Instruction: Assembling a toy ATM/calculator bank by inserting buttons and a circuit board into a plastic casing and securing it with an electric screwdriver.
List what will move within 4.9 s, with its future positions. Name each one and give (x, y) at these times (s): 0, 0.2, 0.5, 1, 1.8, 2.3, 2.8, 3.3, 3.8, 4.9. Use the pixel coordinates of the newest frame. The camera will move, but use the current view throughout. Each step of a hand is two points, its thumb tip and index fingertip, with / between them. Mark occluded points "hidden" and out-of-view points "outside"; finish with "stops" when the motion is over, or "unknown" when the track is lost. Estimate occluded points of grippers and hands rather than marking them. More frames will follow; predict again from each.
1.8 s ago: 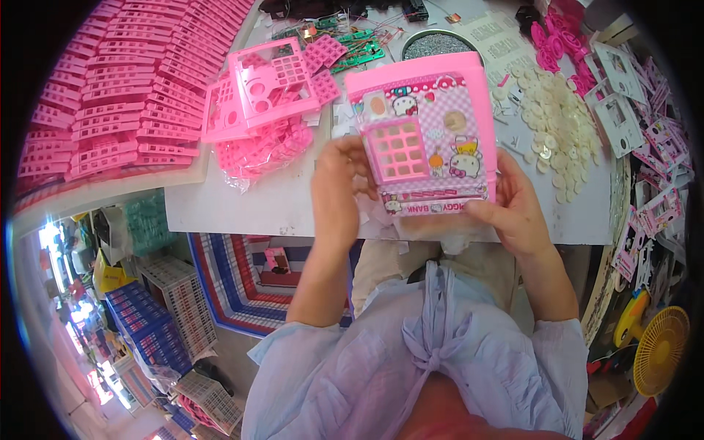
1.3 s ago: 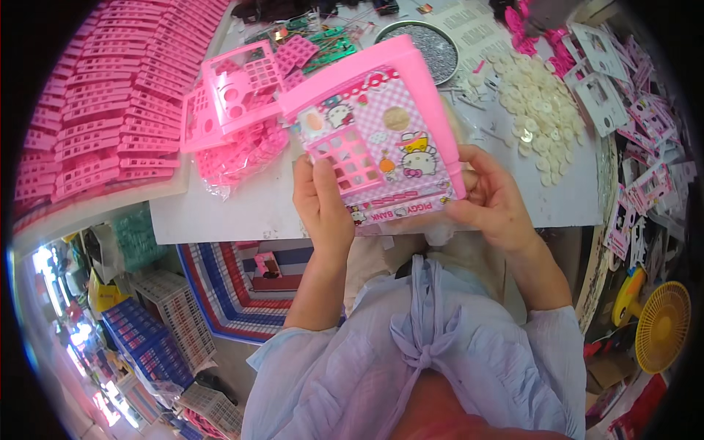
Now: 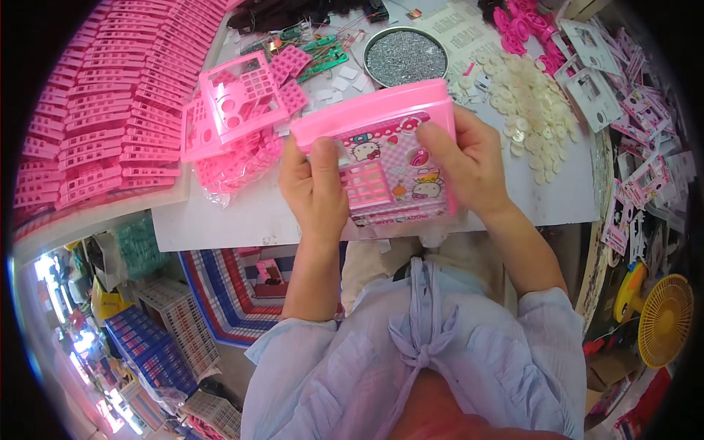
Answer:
pink plastic toy bank casing: (380, 156) (388, 151) (393, 135) (420, 165) (408, 166) (411, 168) (409, 166) (413, 163) (413, 168) (411, 162)
Hello Kitty printed face card: (387, 170) (386, 163) (387, 150) hidden hidden hidden hidden hidden hidden hidden
dark grey electric screwdriver: (553, 15) (553, 15) (553, 15) (553, 15) (553, 15) (553, 15) hidden hidden hidden (501, 144)
left hand: (320, 140)/(328, 123) (310, 134)/(333, 127) (338, 167)/(344, 169) (365, 183)/(380, 162) (396, 180)/(399, 146) (398, 188)/(403, 161) (406, 198)/(413, 178) (406, 193)/(419, 173) (403, 61)/(395, 64) (429, 186)/(429, 177)
right hand: (416, 138)/(408, 122) (429, 116)/(412, 107) (443, 100)/(422, 94) (486, 191)/(455, 163) (451, 198)/(440, 159) (498, 93)/(496, 88) (434, 162)/(431, 147) (438, 161)/(431, 139) unknown

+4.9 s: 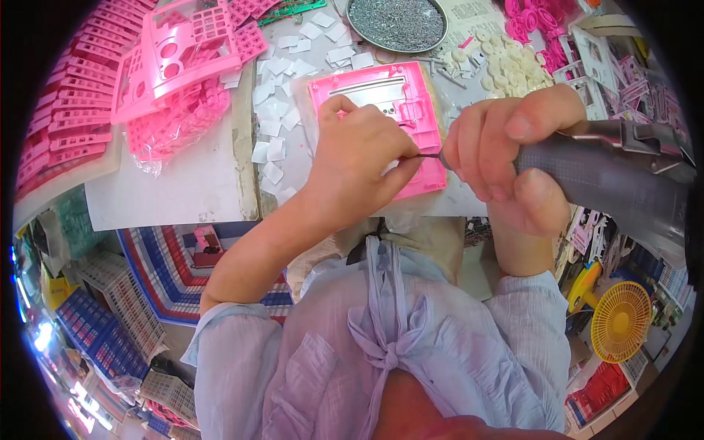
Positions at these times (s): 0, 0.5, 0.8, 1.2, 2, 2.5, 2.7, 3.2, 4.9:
dark grey electric screwdriver: (588, 170) (575, 144) (568, 134) (573, 135) (575, 130) (573, 128) (571, 121) (550, 131) hidden
pink twelve-button keypad: (257, 3) (257, 3) (257, 3) (257, 3) (257, 3) (257, 3) (257, 3) (257, 3) (239, 4)
left hand: (408, 163)/(410, 154) (392, 180)/(405, 155) (384, 168)/(401, 149) (382, 172)/(403, 148) (382, 173)/(404, 148) (381, 179)/(403, 150) (377, 176)/(404, 152) (373, 168)/(399, 150) outside
right hand: (538, 186)/(520, 103) (496, 146)/(484, 94) (473, 136)/(463, 90) (482, 137)/(477, 93) (520, 135)/(507, 78) (532, 130)/(513, 70) (535, 124)/(509, 62) (456, 135)/(451, 92) (546, 68)/(593, 40)

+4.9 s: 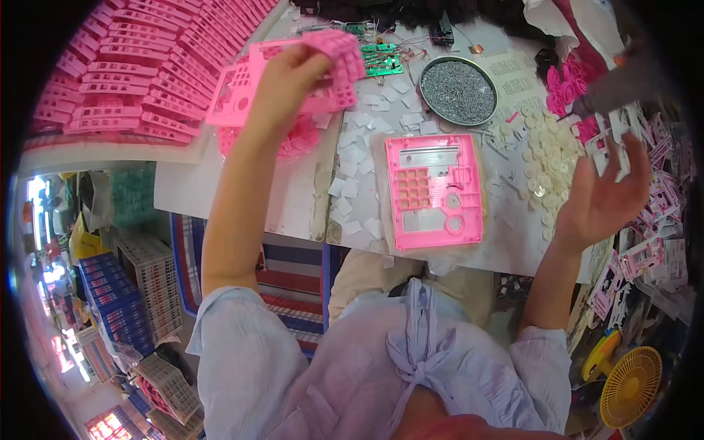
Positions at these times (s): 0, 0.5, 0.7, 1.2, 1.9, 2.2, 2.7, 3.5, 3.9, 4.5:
pink twelve-button keypad: (337, 55) (379, 158) (368, 164) (440, 203) hidden hidden hidden hidden (414, 191) (414, 191)
pink twelve-button keypad: (341, 60) (418, 76) (385, 99) (401, 91) stops
brown-backed circuit board with wires: (377, 60) (377, 60) (377, 60) (377, 60) (377, 60) (377, 60) (377, 60) (370, 53) (343, 80) (325, 61)
left hand: (327, 47)/(334, 43) (364, 151)/(373, 151) (350, 155)/(360, 157) (354, 176)/(367, 171) (337, 166)/(343, 160) (343, 49)/(340, 43) (330, 64)/(305, 52) (360, 31)/(351, 28) (320, 37)/(302, 40) (305, 75)/(326, 54)
right hand: (563, 141)/(602, 110) (412, 71)/(408, 70) (406, 111)/(395, 85) (445, 212)/(446, 197) (420, 247)/(406, 186) (421, 260)/(405, 190) (421, 258)/(404, 191) (419, 254)/(405, 191) (435, 146)/(424, 134) (417, 66)/(403, 75)

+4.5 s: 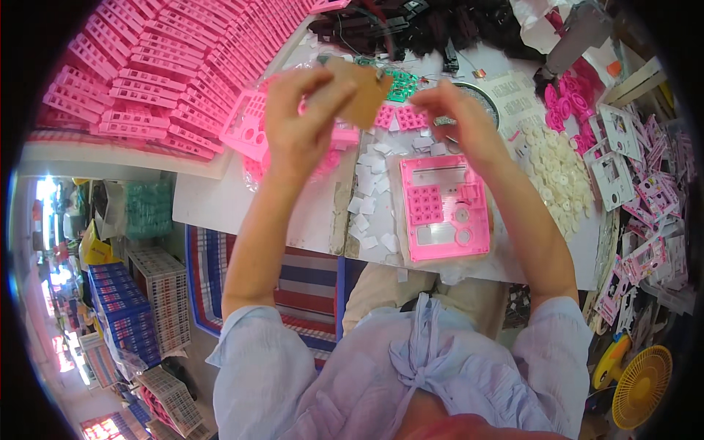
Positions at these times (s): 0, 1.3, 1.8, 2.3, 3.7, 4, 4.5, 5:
brown-backed circuit board with wires: (357, 92) (372, 181) (379, 184) (414, 231) (425, 202) (422, 203) (431, 196) (429, 201)
left hand: (329, 102)/(349, 84) (376, 193)/(382, 165) (375, 208)/(388, 163) (400, 245)/(410, 230) (398, 272)/(403, 241) (426, 263)/(426, 223) (432, 215)/(435, 197) (463, 106)/(458, 101)
right hand: (426, 95)/(414, 102) (475, 159)/(470, 177) (437, 175)/(431, 198) (495, 231)/(486, 224) (434, 200)/(427, 170) (445, 207)/(445, 174) (450, 241)/(439, 212) (446, 243)/(436, 212)

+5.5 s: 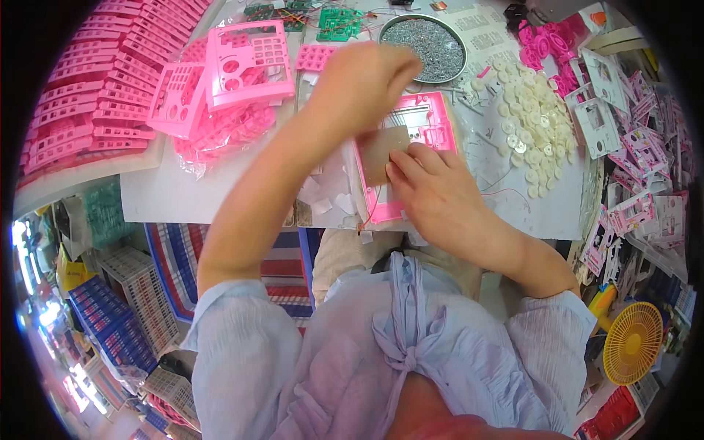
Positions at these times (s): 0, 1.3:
left hand: (413, 76)/(407, 73) (394, 176)/(386, 175)
right hand: (411, 196)/(399, 166) (426, 151)/(409, 113)

